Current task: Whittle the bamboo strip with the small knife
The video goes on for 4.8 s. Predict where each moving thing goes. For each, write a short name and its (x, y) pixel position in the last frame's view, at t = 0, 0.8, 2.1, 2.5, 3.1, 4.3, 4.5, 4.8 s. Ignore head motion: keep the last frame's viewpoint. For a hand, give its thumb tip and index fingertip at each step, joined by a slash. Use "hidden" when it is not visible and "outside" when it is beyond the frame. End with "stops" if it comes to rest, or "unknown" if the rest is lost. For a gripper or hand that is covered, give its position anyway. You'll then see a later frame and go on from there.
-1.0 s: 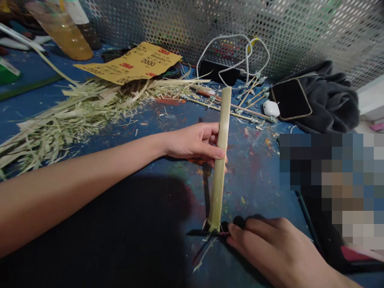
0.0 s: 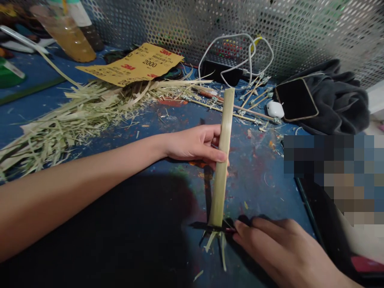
bamboo strip: (223, 158) (222, 163) (224, 169) (224, 170) (224, 173) (298, 185) (302, 191) (297, 196)
small knife with red handle: (226, 230) (231, 205) hidden (236, 241) (310, 212) (320, 160) (325, 166) (321, 170)
left hand: (228, 161)/(226, 148) (232, 166)/(228, 153) (236, 169)/(225, 158) (237, 170)/(226, 159) (238, 169)/(227, 156) unknown
right hand: (252, 229)/(236, 220) (261, 224)/(242, 213) unknown

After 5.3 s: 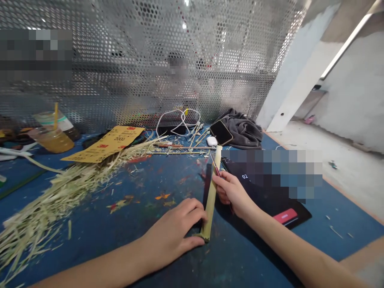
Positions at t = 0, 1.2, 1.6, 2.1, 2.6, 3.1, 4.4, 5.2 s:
bamboo strip: (212, 194) (209, 192) (207, 197) (203, 217) (202, 218) (197, 204) stops
small knife with red handle: (217, 171) (213, 174) (211, 178) (199, 196) (195, 204) hidden hidden (192, 177)
left hand: (203, 243)/(207, 226) (194, 246)/(200, 235) (199, 257)/(197, 251) unknown
right hand: (210, 174)/(217, 180) (208, 180)/(211, 184) (206, 184)/(208, 189) (192, 212)/(199, 197) (194, 218)/(192, 199) (247, 148)/(250, 153) (220, 169)/(219, 170) (202, 179)/(198, 180)

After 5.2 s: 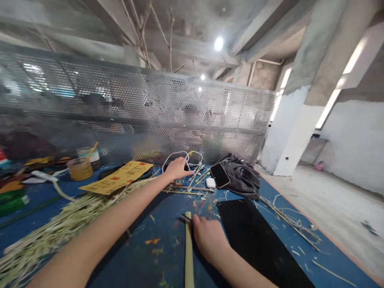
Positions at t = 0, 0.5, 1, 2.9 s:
small knife with red handle: (190, 221) (190, 223) (189, 221) (193, 229)
black power bank with white cable: (178, 168) (174, 167) (172, 150) outside
left hand: (190, 169)/(187, 162) (187, 165)/(185, 161) (182, 155)/(182, 149) (30, 243)/(43, 207)
right hand: (199, 225)/(195, 225) (197, 223)/(195, 222) (197, 223)/(195, 221) (196, 237)/(200, 230)

